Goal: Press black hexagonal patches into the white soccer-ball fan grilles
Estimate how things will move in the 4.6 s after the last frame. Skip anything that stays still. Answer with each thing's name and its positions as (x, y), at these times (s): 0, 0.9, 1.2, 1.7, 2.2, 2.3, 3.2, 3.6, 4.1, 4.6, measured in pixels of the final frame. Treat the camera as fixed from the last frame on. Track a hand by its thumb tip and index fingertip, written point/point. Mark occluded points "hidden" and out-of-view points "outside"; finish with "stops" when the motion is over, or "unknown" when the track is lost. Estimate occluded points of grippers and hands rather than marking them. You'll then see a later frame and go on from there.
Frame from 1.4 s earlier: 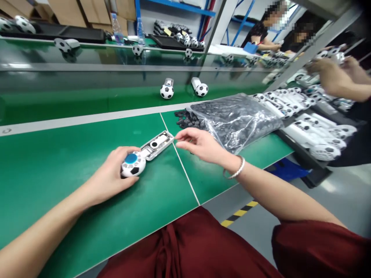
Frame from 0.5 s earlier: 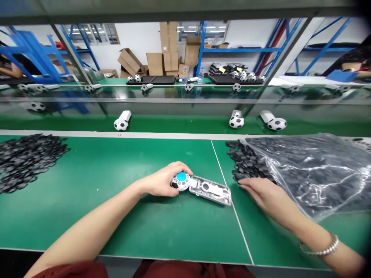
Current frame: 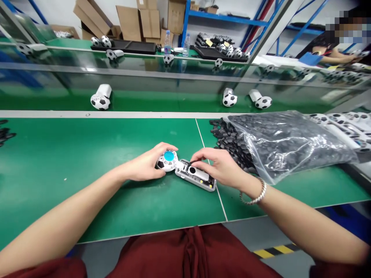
white soccer-ball handheld fan: (182, 168) (176, 166) (177, 165) (178, 166) (177, 167) (178, 166) (180, 168) (175, 166) stops
black hexagonal patch: (190, 163) (173, 166) hidden hidden hidden hidden (179, 165) (173, 168) stops
left hand: (164, 170)/(179, 152) (174, 170)/(179, 151) (173, 168)/(179, 153) (173, 169)/(178, 152) (169, 169)/(177, 149) (170, 168)/(178, 149) (169, 169)/(177, 146) (171, 169)/(177, 145) (173, 170)/(177, 145) (172, 174)/(177, 145)
right hand: (193, 163)/(193, 164) (173, 168)/(176, 166) (173, 168)/(174, 154) (173, 169)/(175, 154) (173, 172)/(172, 154) (173, 171)/(173, 154) (181, 165)/(178, 164) (175, 169)/(174, 170) (173, 168)/(173, 169) (174, 171)/(173, 172)

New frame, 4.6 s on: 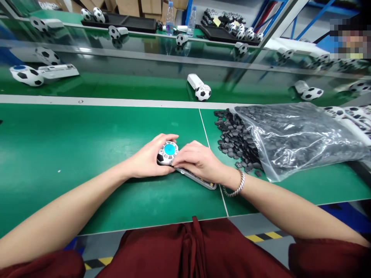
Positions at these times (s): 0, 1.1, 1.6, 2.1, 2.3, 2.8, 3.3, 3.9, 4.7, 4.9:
white soccer-ball handheld fan: (174, 159) (181, 156) (180, 156) (173, 152) (173, 153) (173, 153) (180, 153) (184, 160) (176, 156) (176, 156)
black hexagonal patch: (173, 165) hidden hidden hidden hidden hidden (184, 161) (189, 153) (176, 159) (175, 159)
left hand: (173, 168)/(178, 138) (177, 163)/(179, 130) (177, 161)/(179, 132) (178, 163)/(178, 130) (177, 166)/(176, 128) (176, 164)/(178, 128) (179, 161)/(182, 161) (177, 164)/(179, 144) (176, 163)/(180, 138) (174, 161)/(180, 139)
right hand: (175, 166)/(173, 167) (177, 160)/(173, 142) (176, 160)/(172, 143) (178, 160)/(175, 159) (178, 159)/(177, 158) (178, 160)/(178, 163) (190, 162)/(186, 163) (196, 154)/(192, 156) (178, 160)/(178, 160) (177, 159)/(179, 156)

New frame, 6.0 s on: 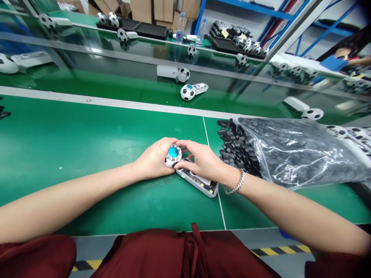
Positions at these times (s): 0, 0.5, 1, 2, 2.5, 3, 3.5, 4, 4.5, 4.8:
white soccer-ball handheld fan: (181, 165) (181, 165) (180, 162) (186, 159) (188, 164) (176, 151) (186, 148) stops
black hexagonal patch: hidden hidden hidden hidden hidden (227, 160) (223, 160) (193, 154) stops
left hand: (177, 165)/(181, 145) (179, 164)/(179, 139) (178, 163)/(181, 141) (173, 166)/(173, 130) (197, 138)/(188, 130) (189, 164)/(191, 142) (193, 155)/(195, 130) (192, 158)/(192, 133) stops
right hand: (174, 168)/(173, 146) (174, 164)/(173, 145) (173, 167)/(173, 147) (216, 178)/(195, 165) (184, 199)/(174, 180) (230, 165)/(227, 162) (226, 162)/(222, 160) (195, 156)/(193, 154) (193, 155)/(195, 137) (201, 150)/(202, 136)

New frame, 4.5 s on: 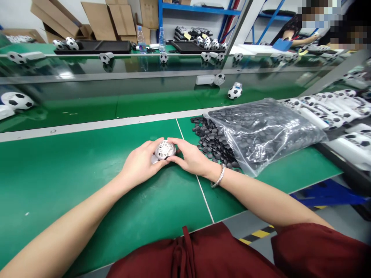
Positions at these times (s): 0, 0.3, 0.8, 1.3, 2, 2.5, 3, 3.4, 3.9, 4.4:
black hexagonal patch: hidden hidden (201, 156) (187, 164) (177, 168) (172, 168) (172, 171) (166, 173) (159, 170) hidden
black hexagonal patch: hidden hidden hidden hidden hidden hidden (198, 155) (197, 153) (183, 167) (171, 170)
left hand: (168, 159)/(164, 140) (167, 161)/(164, 140) (158, 161)/(172, 147) (159, 168)/(173, 147) (172, 173)/(172, 146) (174, 171)/(171, 149) (178, 176)/(172, 151) (177, 177)/(174, 153) (172, 175)/(175, 154) (171, 173)/(176, 155)
right hand: (168, 159)/(166, 142) (174, 152)/(173, 139) (202, 157)/(203, 155) (191, 165)/(187, 165) (181, 167)/(180, 168) (174, 168)/(175, 155) (196, 148)/(196, 144) (195, 156)/(194, 152) (184, 165)/(184, 166) (171, 170)/(175, 168)

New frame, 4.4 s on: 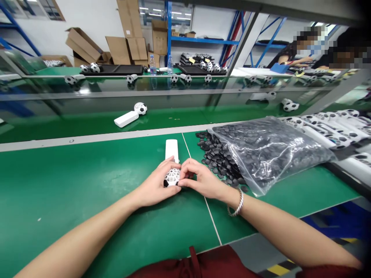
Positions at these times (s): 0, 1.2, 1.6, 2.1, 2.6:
black hexagonal patch: (178, 183) (166, 179) (156, 173) stops
black hexagonal patch: hidden (208, 169) (202, 166) (169, 172) (167, 171)
left hand: (178, 187)/(183, 169) (171, 182)/(174, 163) (164, 177)/(168, 159) (166, 178)/(169, 160) (167, 174)/(169, 159)
right hand: (178, 184)/(182, 181) (208, 170)/(206, 168) (205, 168)/(199, 166) (171, 172)/(169, 173) (168, 171)/(169, 170)

